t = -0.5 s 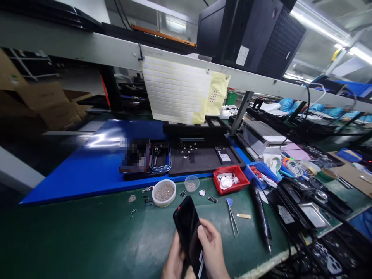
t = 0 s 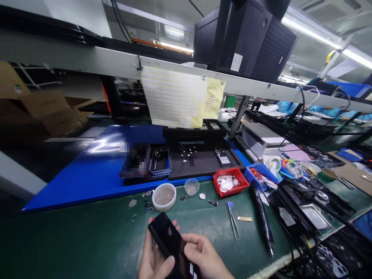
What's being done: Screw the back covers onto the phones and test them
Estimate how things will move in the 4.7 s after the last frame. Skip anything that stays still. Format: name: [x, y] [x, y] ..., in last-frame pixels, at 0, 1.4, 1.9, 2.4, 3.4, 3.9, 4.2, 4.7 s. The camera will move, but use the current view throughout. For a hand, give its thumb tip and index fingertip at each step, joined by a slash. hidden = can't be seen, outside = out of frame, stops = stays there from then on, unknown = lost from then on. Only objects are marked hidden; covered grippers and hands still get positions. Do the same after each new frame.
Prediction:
black smartphone: [173, 250] [155, 276] [151, 274] [168, 261] [174, 269] [167, 278] outside outside
right hand: [188, 247]/[182, 238] outside/[191, 256] unknown

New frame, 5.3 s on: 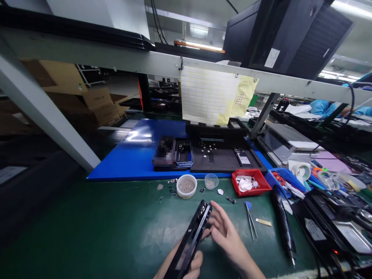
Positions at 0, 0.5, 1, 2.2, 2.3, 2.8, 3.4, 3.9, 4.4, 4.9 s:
black smartphone: [187, 242] [193, 248] [194, 249] [194, 252] [194, 252] [196, 249] [196, 243] [195, 241] stops
black phone back frame with camera rings: [195, 239] [197, 243] [199, 245] [203, 250] [203, 249] [209, 251] [207, 251] [203, 245] stops
left hand: [194, 238]/[202, 259] [186, 237]/[213, 253] [184, 243]/[208, 248] [188, 255]/[206, 248] [189, 252]/[208, 248] [189, 229]/[192, 223] [197, 215]/[199, 207] [194, 216]/[199, 206] stops
right hand: [216, 229]/[212, 203] [209, 231]/[213, 207] [210, 230]/[210, 211] [221, 217]/[221, 222] [220, 217]/[220, 222] [225, 220]/[226, 225] [211, 211]/[209, 209] [202, 211]/[199, 210] [197, 214]/[193, 213] [196, 214]/[193, 213]

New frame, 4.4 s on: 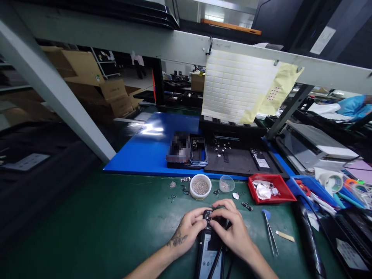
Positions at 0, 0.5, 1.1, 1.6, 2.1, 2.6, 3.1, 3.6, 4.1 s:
left hand: [208, 222]/[214, 209] [208, 220]/[214, 211] [206, 222]/[212, 216] stops

